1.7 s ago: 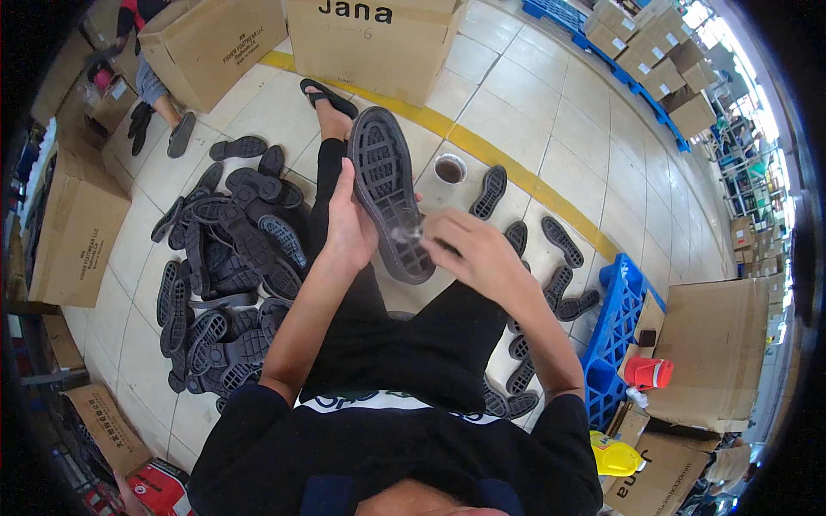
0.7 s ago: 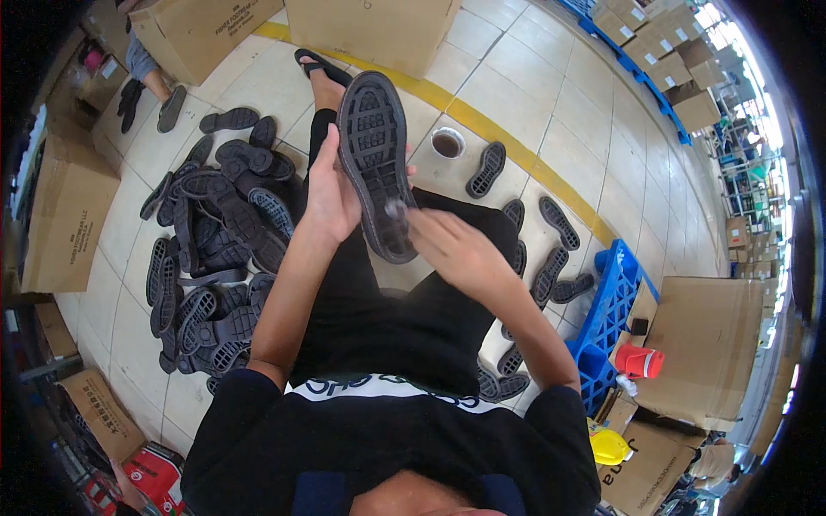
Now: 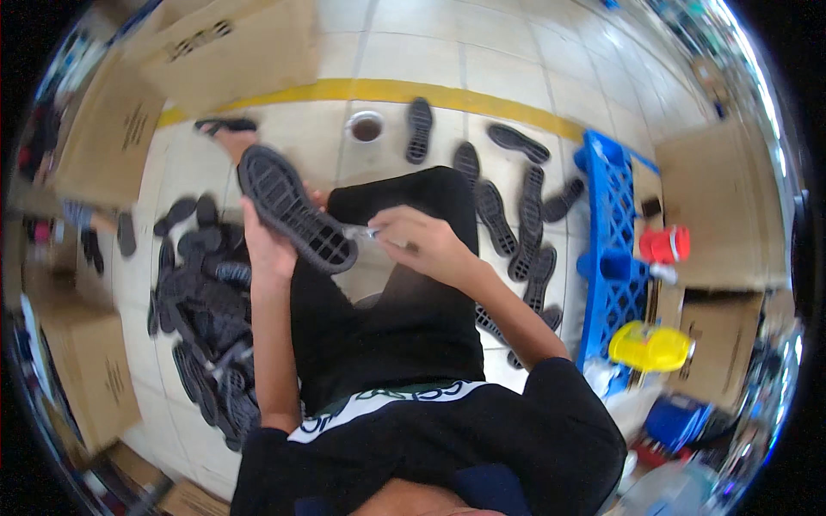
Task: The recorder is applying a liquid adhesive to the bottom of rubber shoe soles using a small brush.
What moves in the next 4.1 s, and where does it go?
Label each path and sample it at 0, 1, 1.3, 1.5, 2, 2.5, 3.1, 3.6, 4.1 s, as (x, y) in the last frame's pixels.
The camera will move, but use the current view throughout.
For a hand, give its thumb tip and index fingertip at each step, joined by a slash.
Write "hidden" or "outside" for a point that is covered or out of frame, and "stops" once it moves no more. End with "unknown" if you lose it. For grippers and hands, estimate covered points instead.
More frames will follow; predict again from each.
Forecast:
small adhesive brush: (365, 232) (470, 234) (478, 232) (484, 225) (482, 212) (481, 200) (391, 194) (381, 155) (381, 130)
black rubber shoe sole: (296, 209) (458, 116) stops
black rubber shoe sole: hidden hidden hidden hidden (256, 395) (214, 348) (311, 316) (277, 311) (349, 222)
left hand: (240, 198)/(290, 175) (412, 73)/(510, 124) (72, 409)/(405, 477) (138, 310)/(169, 267) (272, 378)/(254, 388) (194, 362)/(197, 353) (295, 324)/(286, 309) (216, 286)/(234, 268) (299, 197)/(320, 193)
right hand: (387, 247)/(383, 236) (481, 245)/(476, 243) (489, 243)/(483, 240) (493, 239)/(484, 233) unknown

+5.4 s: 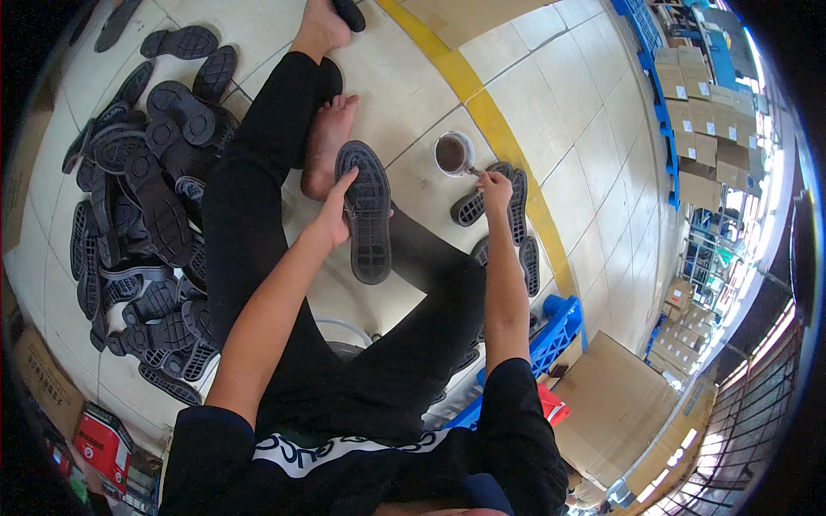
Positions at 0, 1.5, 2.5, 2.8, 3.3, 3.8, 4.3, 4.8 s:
small adhesive brush: (475, 172) (479, 175) (455, 277) (469, 300) (468, 321) (406, 394) (461, 395) (507, 398)
black rubber shoe sole: (365, 212) (366, 211) (402, 303) (417, 347) (407, 366) (404, 346) (390, 352) (411, 390)
left hand: (356, 167)/(381, 182) (356, 168)/(380, 184) (385, 268)/(434, 268) (396, 329)/(450, 307) (403, 345)/(449, 330) (364, 312)/(453, 304) (321, 321)/(441, 308) (367, 372)/(459, 349)
right hand: (486, 171)/(485, 176) (490, 174)/(489, 179) (474, 292)/(454, 288) (489, 314)/(468, 310) (485, 329)/(464, 330) (425, 400)/(427, 391) (460, 410)/(470, 399) (488, 402)/(515, 409)

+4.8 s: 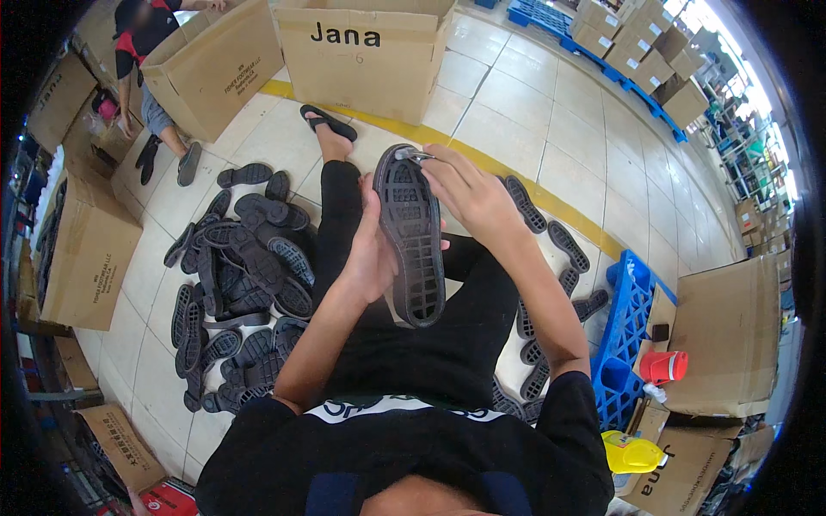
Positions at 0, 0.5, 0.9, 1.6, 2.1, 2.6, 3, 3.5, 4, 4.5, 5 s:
small adhesive brush: (416, 155) (418, 197) (422, 266) (394, 230) (396, 206) (395, 221) (422, 254) (479, 284) (501, 297) (496, 285) (505, 262)
black rubber shoe sole: (412, 235) (397, 223) (383, 205) (382, 206) (381, 205) (377, 206) (375, 208) (392, 210) (552, 215) (558, 238) (558, 238)
black rubber shoe sole: (219, 348) (219, 348) (219, 348) (219, 348) (219, 348) (219, 348) (219, 348) hidden hidden hidden (240, 337)
left hand: (362, 190)/(429, 199) (354, 180)/(407, 187) (335, 172)/(392, 173) (329, 169)/(394, 168) (323, 167)/(388, 165) (325, 166)/(391, 168) (339, 166)/(398, 170) (370, 171)/(404, 173) (525, 185)/(530, 198) (247, 248)/(231, 241) (256, 349)/(237, 345)
right hand: (431, 184)/(432, 165) (431, 221)/(436, 208) (438, 277)/(439, 266) (424, 261)/(411, 244) (424, 242)/(417, 224) (424, 255)/(416, 239) (446, 278)/(438, 264) (485, 297)/(483, 293) (508, 305)/(503, 302) (506, 296)/(501, 293) (514, 268)/(508, 267)

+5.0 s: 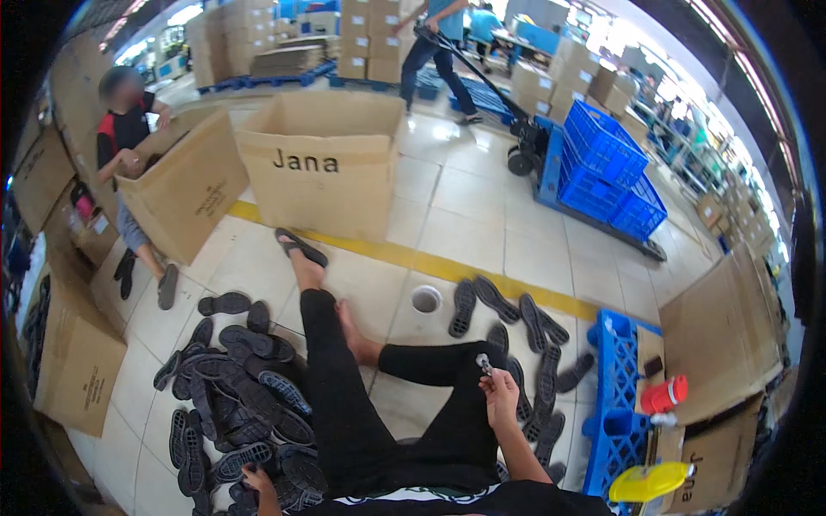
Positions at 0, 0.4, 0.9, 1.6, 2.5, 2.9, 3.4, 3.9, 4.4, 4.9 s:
small adhesive brush: (487, 366) (395, 349) (417, 342) (437, 337) (456, 304) (456, 306) (453, 312) (449, 320) (420, 321) (406, 322)
black rubber shoe sole: (243, 461) (242, 442) (253, 383) (374, 346) (375, 345) (375, 345) (375, 344) (380, 341) (391, 366) (405, 367)
left hand: (258, 469)/(239, 467) (242, 443)/(240, 443) (255, 392)/(251, 369) (368, 338)/(376, 342) (369, 335)/(379, 338) (369, 334)/(380, 338) (370, 335)/(378, 338) (364, 330)/(392, 330) (359, 354)/(398, 345) (368, 362)/(393, 344)
right hand: (496, 370)/(491, 370) (409, 347)/(406, 350) (424, 343)/(418, 343) (442, 337)/(441, 339) (459, 299)/(463, 301) (462, 303)/(463, 307) (443, 288)/(447, 290) (460, 319)/(453, 322) (437, 323)/(430, 327) (426, 321)/(419, 331)

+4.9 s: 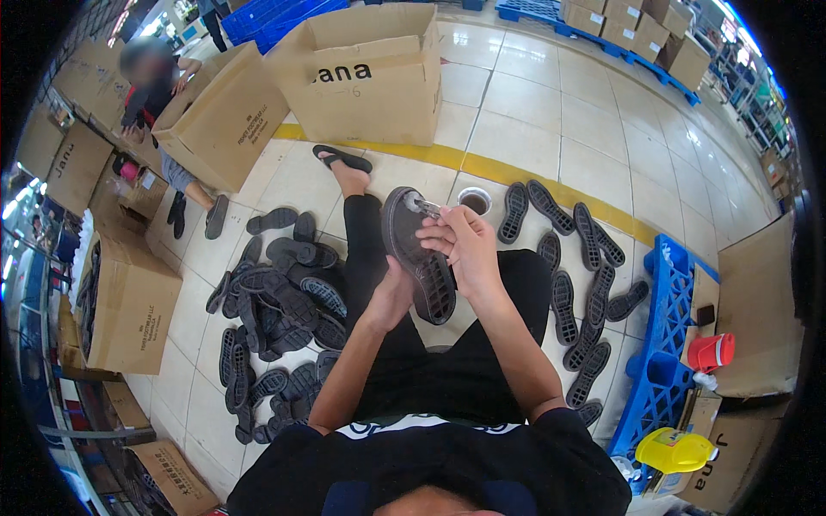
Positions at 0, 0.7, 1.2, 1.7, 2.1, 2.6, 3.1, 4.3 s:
small adhesive brush: (426, 208) (417, 224) (412, 283) (431, 263) (397, 193) (397, 186) (419, 252) (403, 275)
black rubber shoe sole: (419, 255) (418, 266) (396, 247) (381, 244) (403, 262) (406, 263) (389, 241) (353, 230)
left hand: (388, 253)/(422, 238) (389, 256)/(424, 245) (361, 235)/(408, 227) (336, 233)/(393, 218) (356, 242)/(420, 236) (364, 245)/(421, 238) (348, 231)/(395, 218) (307, 225)/(359, 201)
right hand: (448, 207)/(441, 218) (435, 230)/(430, 233) (432, 295)/(431, 284) (449, 271)/(448, 263) (424, 217)/(414, 201) (416, 207)/(416, 191) (437, 268)/(435, 254) (436, 293)/(420, 279)

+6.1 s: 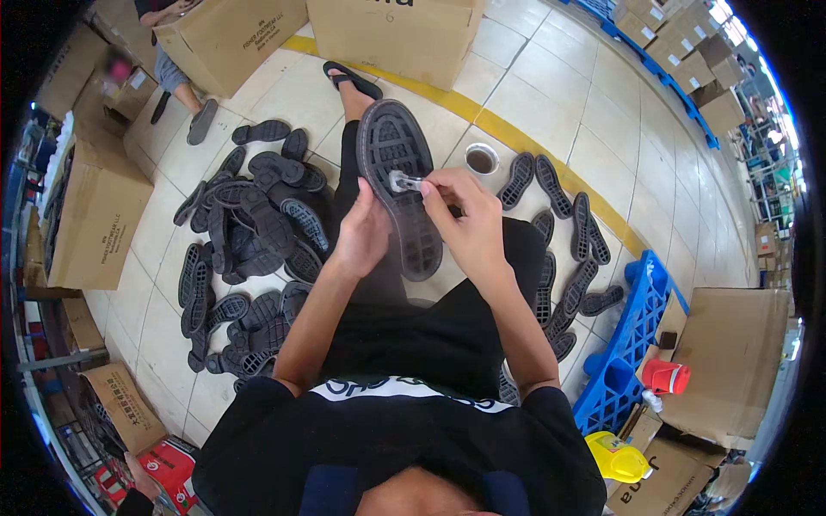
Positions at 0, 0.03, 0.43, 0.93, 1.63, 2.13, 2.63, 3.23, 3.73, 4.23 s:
small adhesive brush: (408, 183) (403, 182) (401, 234) (516, 187) (490, 211) (488, 210) (487, 209) (523, 212) (571, 288) (568, 279)
black rubber shoe sole: (400, 190) (401, 191) (377, 179) (378, 200) (402, 209) (478, 204) (584, 270) (574, 274) stops
black rubber shoe sole: hidden hidden hidden hidden hidden hidden hidden (252, 258) (256, 273) (259, 286)
left hand: (355, 174)/(404, 166) (356, 175)/(403, 167) (330, 164)/(394, 153) (328, 170)/(399, 163) (413, 181)/(452, 188) (523, 186)/(541, 209) (480, 180)/(488, 174) (248, 267)/(244, 267) (260, 307)/(257, 301) (247, 292)/(243, 287)
right hand: (428, 194)/(434, 187) (423, 195)/(429, 187) (414, 244)/(416, 231) (532, 194)/(520, 194) (499, 220)/(491, 219) (488, 208)/(478, 203) (494, 215)/(487, 214) (527, 227)/(522, 224) (570, 289)/(566, 290) (568, 282)/(564, 279)

